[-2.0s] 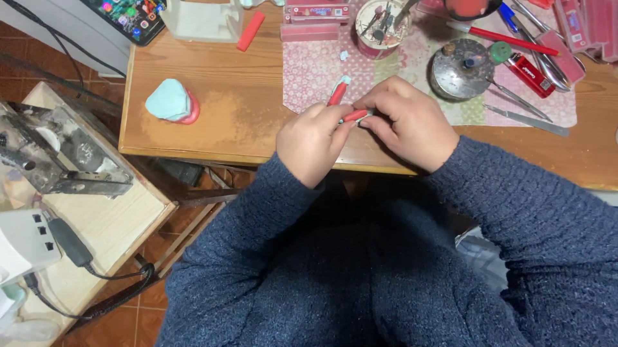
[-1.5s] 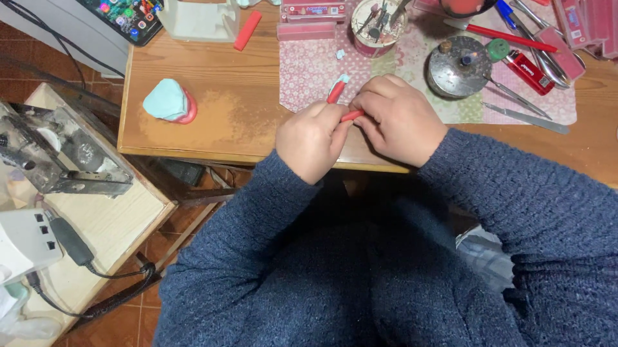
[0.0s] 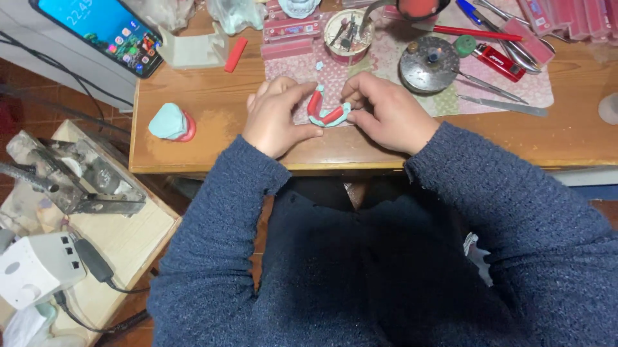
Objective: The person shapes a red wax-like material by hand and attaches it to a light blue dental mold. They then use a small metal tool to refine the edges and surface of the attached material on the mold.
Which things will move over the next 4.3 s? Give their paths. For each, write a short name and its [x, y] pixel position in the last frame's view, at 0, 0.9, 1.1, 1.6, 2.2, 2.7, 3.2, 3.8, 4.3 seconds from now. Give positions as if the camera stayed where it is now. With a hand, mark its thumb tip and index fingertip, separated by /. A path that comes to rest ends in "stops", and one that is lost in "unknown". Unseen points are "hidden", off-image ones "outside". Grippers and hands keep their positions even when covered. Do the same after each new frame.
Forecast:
light blue U-shaped lower dental mold with red wax: [327, 111] [336, 69] [323, 67] [319, 63] [325, 61] [325, 61] [306, 62] [306, 66] [303, 66]
translucent plastic alcohol torch bottle: [610, 108] outside outside [364, 90] [372, 91] [379, 88] [357, 98] [337, 109] [343, 109]
left hand: [320, 136]/[311, 85] [332, 91]/[316, 36] [319, 87]/[303, 40] [310, 81]/[298, 38] [313, 76]/[306, 39] [311, 77]/[306, 39] [327, 86]/[269, 39] [328, 91]/[274, 59] [326, 86]/[271, 61]
right hand: [348, 117]/[349, 96] [617, 123]/outside [591, 117]/outside [352, 125]/[372, 82] [360, 116]/[384, 79] [368, 112]/[391, 76] [345, 128]/[374, 78] [331, 132]/[355, 94] [337, 129]/[362, 92]

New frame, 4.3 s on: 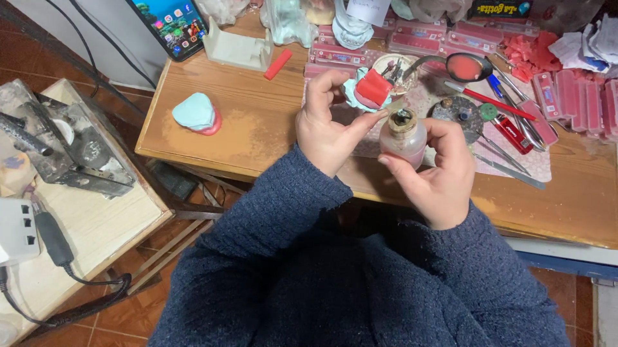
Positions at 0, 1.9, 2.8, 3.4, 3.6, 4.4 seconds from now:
light blue U-shaped lower dental mold with red wax: [369, 91] [174, 90] [69, 138] [88, 133] [88, 130] [13, 108]
light blue upper dental mold with red wax rim: [196, 114] hidden [208, 123] [340, 122] [336, 124] [323, 120]
left hand: [382, 114]/[343, 77] [205, 105]/[147, 75] [92, 154]/[29, 132] [110, 145]/[53, 123] [111, 141]/[54, 121] [61, 129]/outside
right hand: [384, 156]/[418, 129] [504, 193]/[514, 185] [217, 134]/[209, 107] [344, 93]/[361, 99] [346, 99]/[367, 109] [167, 164]/[185, 88]

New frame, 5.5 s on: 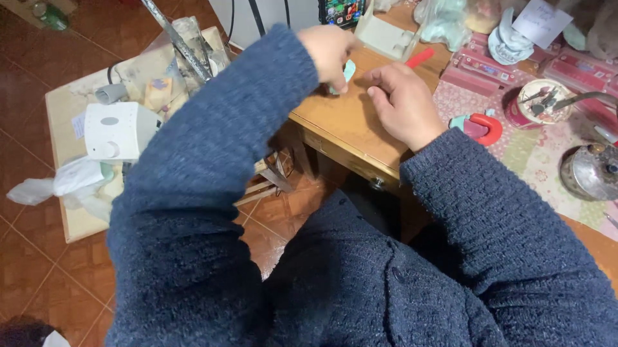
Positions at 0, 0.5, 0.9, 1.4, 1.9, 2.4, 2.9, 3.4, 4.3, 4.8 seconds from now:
left hand: [337, 88]/[349, 49] [312, 96]/[333, 84] [315, 93]/[334, 86] [315, 93]/[334, 86] [318, 94]/[333, 87] [318, 93]/[333, 89] [319, 97]/[334, 90] [319, 96]/[336, 85] [324, 93]/[339, 86] [325, 142]/[342, 127]
right hand: [373, 91]/[367, 81] [366, 97]/[349, 77] [378, 103]/[350, 79] [370, 99]/[349, 81] [372, 97]/[352, 81] [373, 99]/[351, 82] [372, 98]/[351, 82] [367, 94]/[350, 77] [371, 98]/[355, 74] [468, 162]/[462, 134]

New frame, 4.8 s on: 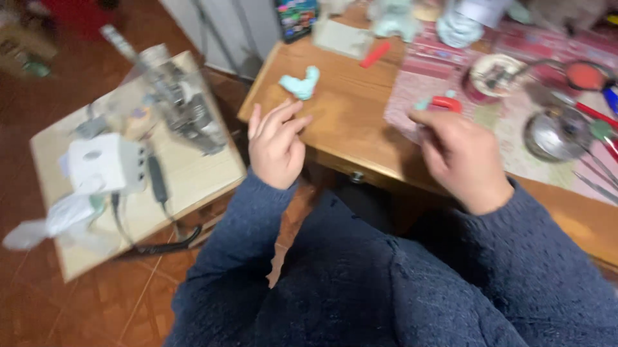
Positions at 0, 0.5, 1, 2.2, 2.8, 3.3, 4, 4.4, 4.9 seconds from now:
light blue upper dental mold with red wax rim: [439, 105] [439, 105] [445, 126] [438, 125] [443, 142] stops
round metal alcohol burner: [558, 134] [558, 134] [558, 134] [579, 122] [578, 116] stops
thin metal wax carving tool: [601, 170] [601, 170] [589, 193] [570, 161] [599, 160] outside outside outside outside
red pen-like tool with white tip: [594, 114] [594, 114] [594, 114] [594, 114] [603, 125] outside outside stops
left hand: [294, 135]/[307, 119] [472, 147]/[482, 91] [462, 143]/[490, 74] [476, 155]/[474, 76] [468, 164]/[492, 102] [466, 164]/[496, 105] stops
right hand: [426, 135]/[416, 110] outside outside [583, 142]/outside outside outside outside outside outside

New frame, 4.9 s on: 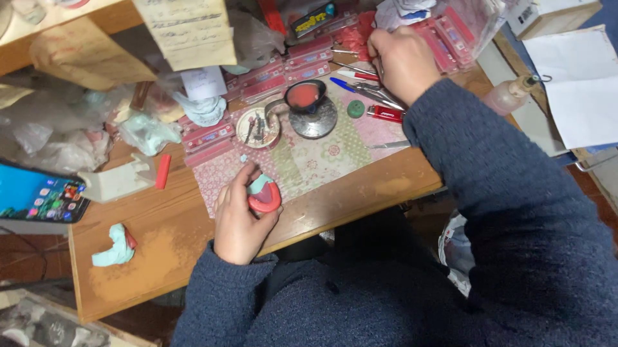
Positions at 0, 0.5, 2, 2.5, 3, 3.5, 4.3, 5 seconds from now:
thin metal wax carving tool: [380, 66] [383, 53] [376, 60] [392, 47] [348, 65] [387, 40] [399, 49] [398, 57]
right hand: [377, 58]/[377, 55] [378, 57]/[377, 46] [369, 62]/[376, 48] [382, 48]/[394, 37] [327, 67]/[349, 57] [367, 42]/[389, 38] [397, 60]/[398, 53] [401, 64]/[401, 65]

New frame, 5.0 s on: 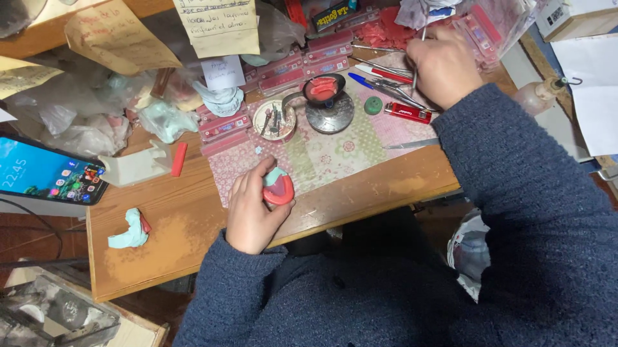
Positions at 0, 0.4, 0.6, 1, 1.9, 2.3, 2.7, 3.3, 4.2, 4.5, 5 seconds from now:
light blue upper dental mold with red wax rim: [278, 187] [278, 187] [277, 187] [277, 189] [276, 191] [277, 190] [274, 189] [262, 179] [291, 167] [309, 156] [279, 142]
thin metal wax carving tool: [420, 53] [431, 49] [407, 71] [390, 60] [367, 59] [369, 57] [417, 63] outside [379, 154] [366, 162] [382, 149]
left hand: [287, 203]/[269, 159] [287, 202]/[269, 160] [287, 201]/[268, 159] [289, 203]/[269, 162] [287, 206]/[268, 164] [288, 206]/[269, 163] [286, 204]/[265, 161] [282, 198]/[242, 151] [306, 183]/[264, 120] [317, 172]/[292, 113] [300, 160]/[269, 113]
right hand: [423, 61]/[422, 62] [429, 61]/[428, 60] [408, 57]/[410, 59] [394, 49]/[391, 48] [377, 46]/[376, 39] [365, 51]/[370, 40] [403, 70]/[415, 63] outside [347, 145]/[351, 150] [331, 167]/[353, 155] [384, 142]/[366, 136]

